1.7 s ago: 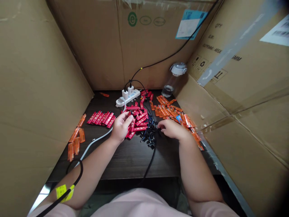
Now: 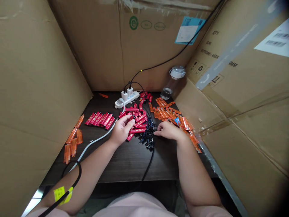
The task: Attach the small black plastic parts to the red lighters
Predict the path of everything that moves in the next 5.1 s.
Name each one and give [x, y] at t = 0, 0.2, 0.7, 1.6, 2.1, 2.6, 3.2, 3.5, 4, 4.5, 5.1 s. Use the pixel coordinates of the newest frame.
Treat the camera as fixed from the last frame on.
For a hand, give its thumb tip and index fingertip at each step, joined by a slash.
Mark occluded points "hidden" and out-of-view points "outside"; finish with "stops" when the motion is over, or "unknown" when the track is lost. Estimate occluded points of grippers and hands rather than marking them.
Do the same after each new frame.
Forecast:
red lighter: [127, 122] [128, 122] [129, 123] [129, 128] [132, 128] [134, 126] [134, 126] [134, 127] [134, 127] [134, 127] [131, 124]
small black plastic part: hidden hidden [154, 126] [139, 124] [141, 123] [139, 123] [140, 124] [139, 123] [140, 123] [140, 124] [134, 119]
left hand: [136, 120]/[135, 119] [137, 120]/[136, 120] [137, 121]/[137, 122] [139, 126]/[139, 125] [135, 127]/[139, 120] [136, 125]/[139, 119] [137, 126]/[141, 119] [137, 126]/[141, 119] [138, 126]/[142, 119] [138, 127]/[142, 119] [138, 123]/[139, 120]
right hand: [155, 134]/[159, 134] [155, 134]/[158, 134] [153, 127]/[156, 129] [141, 125]/[140, 125] [141, 124]/[141, 124] [141, 126]/[140, 125] [140, 127]/[140, 124] [141, 126]/[140, 124] [141, 126]/[140, 124] [141, 127]/[140, 125] [150, 122]/[146, 119]

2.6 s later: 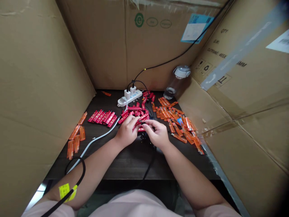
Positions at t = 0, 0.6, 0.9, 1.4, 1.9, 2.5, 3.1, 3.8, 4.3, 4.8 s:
small black plastic part: [142, 122] [142, 123] [142, 122] [143, 122] [142, 123] [136, 118] [136, 119] hidden hidden hidden
left hand: [138, 124]/[142, 118] [140, 125]/[144, 118] [140, 125]/[144, 118] [140, 125]/[144, 118] [140, 125]/[145, 118] [140, 122]/[141, 119] [135, 117]/[139, 127] [139, 119]/[141, 133] stops
right hand: [143, 125]/[143, 123] [143, 125]/[142, 123] [144, 125]/[143, 123] [144, 125]/[143, 123] [144, 125]/[143, 124] [153, 122]/[149, 118] [151, 116]/[148, 122] [147, 123]/[146, 119] [147, 123]/[145, 118] [147, 123]/[145, 122]

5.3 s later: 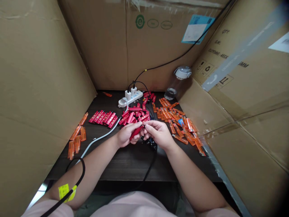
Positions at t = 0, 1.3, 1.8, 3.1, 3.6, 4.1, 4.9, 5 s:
red lighter: [136, 131] [137, 133] [138, 133] [111, 118] [112, 120] [114, 123] stops
left hand: [142, 121]/[143, 134] [144, 123]/[144, 137] [144, 124]/[144, 138] [111, 116]/[110, 115] [119, 113]/[118, 111] [134, 126]/[132, 126] [132, 118]/[131, 119] [132, 117]/[130, 121]
right hand: [146, 127]/[142, 125] [144, 128]/[141, 127] [145, 126]/[144, 128] [158, 114]/[157, 118] [154, 117]/[153, 120] [151, 119]/[151, 122] [161, 133]/[161, 134] [162, 135]/[162, 136]

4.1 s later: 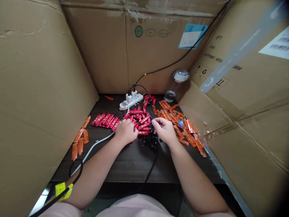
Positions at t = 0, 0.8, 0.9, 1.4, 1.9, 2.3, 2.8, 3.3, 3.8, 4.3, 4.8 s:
red lighter: [131, 127] [128, 122] [128, 122] [131, 125] [130, 125] [131, 125] [133, 127] [134, 127] [134, 128] [134, 130] [134, 132]
small black plastic part: hidden hidden hidden hidden [163, 119] [155, 123] hidden hidden hidden hidden hidden
small black plastic part: hidden hidden hidden hidden hidden hidden hidden [157, 115] [146, 124] [148, 126] [148, 127]
left hand: [135, 128]/[133, 128] [133, 120]/[132, 121] [133, 120]/[131, 123] [137, 123]/[138, 123] [137, 122]/[137, 125] [137, 123]/[138, 125] [139, 124]/[139, 127] [141, 125]/[142, 127] [144, 126]/[145, 127] [144, 128]/[145, 129] [144, 131]/[145, 131]
right hand: [151, 121]/[152, 123] [161, 135]/[161, 136] [162, 136]/[162, 137] [163, 140]/[162, 141] [162, 119]/[161, 119] [152, 123]/[153, 124] [147, 121]/[149, 124] [157, 113]/[158, 116] [147, 123]/[147, 124] [151, 126]/[153, 128] [150, 128]/[152, 130]

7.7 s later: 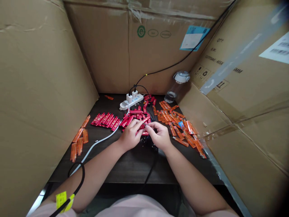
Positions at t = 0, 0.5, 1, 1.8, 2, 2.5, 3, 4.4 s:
red lighter: [140, 128] [141, 128] [141, 128] [141, 128] [141, 129] [141, 128] [141, 129] [133, 127]
small black plastic part: [146, 125] [146, 125] [146, 126] [145, 126] [145, 126] [146, 126] [145, 126] [137, 120]
left hand: [142, 129]/[147, 121] [144, 129]/[148, 124] [144, 130]/[149, 125] [144, 130]/[148, 123] [144, 130]/[148, 124] [144, 130]/[149, 124] [144, 130]/[149, 124] [136, 119]/[139, 126]
right hand: [146, 127]/[146, 128] [145, 127]/[146, 128] [148, 128]/[146, 129] [147, 129]/[145, 129] [147, 129]/[145, 129] [147, 130]/[145, 129] [147, 131]/[143, 130] [161, 114]/[159, 118]

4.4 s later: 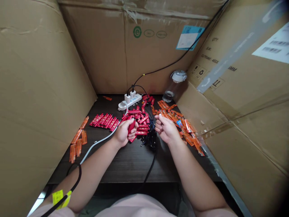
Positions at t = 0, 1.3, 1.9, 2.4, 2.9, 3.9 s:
red lighter: [131, 127] [136, 126] [138, 127] [139, 127] [139, 127] [166, 133]
small black plastic part: [135, 120] [140, 123] hidden hidden hidden hidden
left hand: [134, 119]/[137, 126] [143, 127]/[142, 121] [141, 127]/[144, 122] [140, 128]/[145, 121] [143, 128]/[145, 122] [141, 126]/[140, 119]
right hand: [158, 113]/[157, 117] [147, 126]/[145, 122] [145, 127]/[142, 123] [145, 127]/[142, 123] [142, 128]/[143, 124] [165, 130]/[167, 130]

